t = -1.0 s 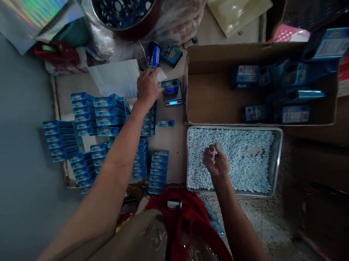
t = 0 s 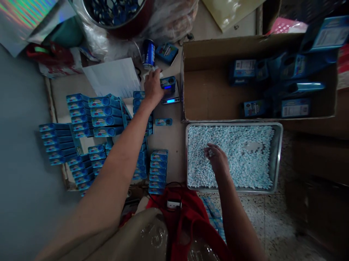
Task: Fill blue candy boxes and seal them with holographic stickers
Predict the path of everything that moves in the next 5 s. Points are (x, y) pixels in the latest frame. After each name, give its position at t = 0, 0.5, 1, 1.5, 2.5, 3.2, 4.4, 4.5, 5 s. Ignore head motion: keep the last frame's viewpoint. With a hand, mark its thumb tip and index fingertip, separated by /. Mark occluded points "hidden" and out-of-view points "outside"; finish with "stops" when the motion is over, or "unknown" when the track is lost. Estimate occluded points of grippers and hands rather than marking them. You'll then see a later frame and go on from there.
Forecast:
blue candy box: (168, 83) (168, 82) (180, 118) (210, 149) (206, 144) (169, 81) (169, 82) (169, 82) (180, 103)
handful of white candies: (210, 153) (219, 153) (228, 153) (239, 153) (228, 161) hidden hidden hidden hidden
left hand: (177, 81)/(164, 75) (176, 81)/(166, 77) (182, 127)/(185, 110) (205, 151)/(212, 146) (207, 148)/(208, 141) (176, 83)/(168, 79) (174, 84)/(164, 80) (175, 83)/(165, 80) (180, 111)/(181, 96)
right hand: (210, 146)/(208, 146) (215, 144)/(211, 145) (208, 144)/(209, 144) (254, 149)/(245, 148) (232, 156)/(231, 157) (214, 152)/(213, 150) (218, 153)/(228, 148) (218, 153)/(227, 148) (216, 148)/(207, 148)

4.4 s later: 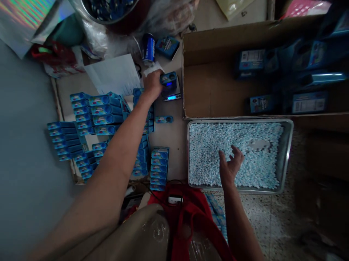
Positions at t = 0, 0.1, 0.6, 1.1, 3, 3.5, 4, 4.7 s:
blue candy box: (168, 78) (169, 78) (174, 101) (201, 146) (165, 76) (167, 80) stops
left hand: (174, 80)/(164, 77) (174, 79)/(165, 76) (177, 110)/(177, 93) (195, 146)/(206, 145) (172, 82)/(161, 73) (168, 76)/(156, 57) (153, 76)/(149, 62) unknown
right hand: (220, 152)/(230, 146) (220, 152)/(229, 146) (217, 146)/(207, 146) (208, 139)/(206, 140) unknown

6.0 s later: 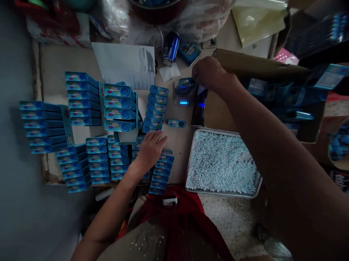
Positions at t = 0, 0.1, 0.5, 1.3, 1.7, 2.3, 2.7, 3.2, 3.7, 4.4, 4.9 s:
blue candy box: (186, 84) (186, 84) (186, 84) (186, 84) (185, 85) (187, 109) (175, 143) stops
small round blue caps: hidden hidden hidden hidden hidden hidden hidden hidden hidden (147, 46) (160, 147)
left hand: (163, 143)/(168, 138) (164, 144)/(169, 139) (161, 143)/(165, 138) (167, 163)/(173, 159) (160, 164)/(166, 158) (154, 164)/(158, 160) (150, 166)/(153, 161) (164, 156)/(167, 152) (143, 158)/(148, 152) (140, 137)/(147, 134) (156, 138)/(160, 141)
right hand: (199, 77)/(194, 77) (198, 79)/(193, 77) (188, 78)/(188, 76) (187, 87)/(188, 65) (187, 94)/(186, 74) (187, 117)/(186, 110) (177, 148)/(176, 140) (188, 98)/(184, 98) outside (146, 49)/(138, 44) (173, 139)/(169, 137)

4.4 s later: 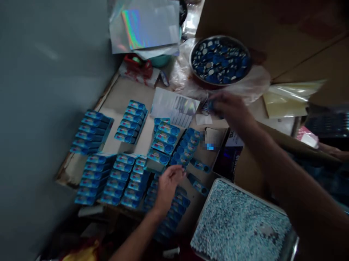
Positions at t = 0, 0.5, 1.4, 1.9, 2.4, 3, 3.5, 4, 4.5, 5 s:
blue candy box: (198, 186) (198, 186) (198, 186) (198, 186) (198, 186) (198, 186) (207, 189) (205, 184) (198, 168) (184, 197)
blue candy box: (200, 165) (200, 165) (200, 165) (200, 165) (200, 165) (200, 165) (200, 165) (200, 165) (200, 162) (186, 188)
small round blue caps: (210, 106) (191, 186) (192, 182) (188, 184) (189, 180) hidden hidden hidden hidden hidden
left hand: (178, 170)/(182, 168) (191, 177)/(190, 179) (197, 173)/(195, 175) (194, 179)/(192, 180) (188, 172)/(191, 175) (200, 180)/(203, 184) (199, 186)/(204, 185) (198, 182)/(202, 181) (182, 200)/(185, 198) (140, 185)/(139, 181)
right hand: (208, 107)/(203, 103) (206, 182)/(201, 179) (210, 165)/(209, 154) (210, 156)/(205, 145) (211, 153)/(205, 142) (205, 195)/(201, 192) (208, 188)/(211, 183) (208, 188)/(206, 181) (193, 170)/(205, 156) (179, 201)/(190, 182)

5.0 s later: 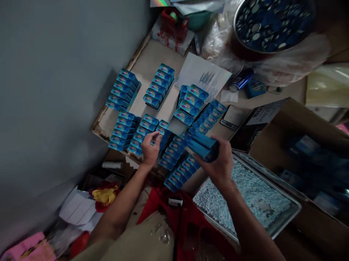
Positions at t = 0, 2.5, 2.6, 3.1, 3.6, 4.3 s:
display tray of large blue candy boxes: (191, 105) (203, 96) (215, 100) (220, 119) stops
left hand: (163, 136)/(162, 134) (195, 85)/(187, 84) (212, 85)/(204, 83) (223, 95)/(220, 90) (141, 161)/(136, 162) (181, 180)/(176, 176)
right hand: (197, 151)/(210, 137) (229, 116)/(229, 105) (228, 125)/(228, 115) (211, 145)/(214, 137) (216, 172)/(215, 167) (195, 168)/(198, 160)

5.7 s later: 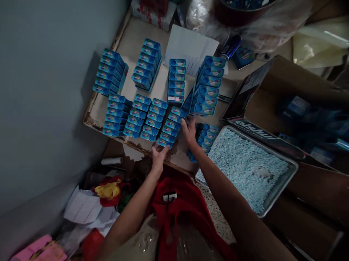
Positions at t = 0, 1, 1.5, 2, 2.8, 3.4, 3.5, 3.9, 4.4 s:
row of small blue candy boxes: (172, 128) (169, 144) (180, 140) (183, 142) (179, 142) stops
row of small blue candy boxes: (154, 120) (154, 120) (154, 120) (154, 120) (156, 131) (157, 139) (160, 135) (163, 138) (161, 137)
left hand: (167, 144)/(160, 143) (158, 147)/(162, 148) (185, 132)/(176, 118) (188, 141)/(188, 125) (149, 139)/(150, 139) (155, 131)/(151, 116) (166, 125)/(164, 117) (172, 130)/(172, 121) (130, 127)/(135, 133)
right hand: (183, 120)/(185, 117) (180, 127)/(181, 129) (187, 158)/(185, 153) (187, 167)/(190, 162) (147, 121)/(157, 114) (160, 150)/(170, 146) (159, 148)/(167, 144) (154, 158)/(164, 149) (130, 104)/(143, 105)

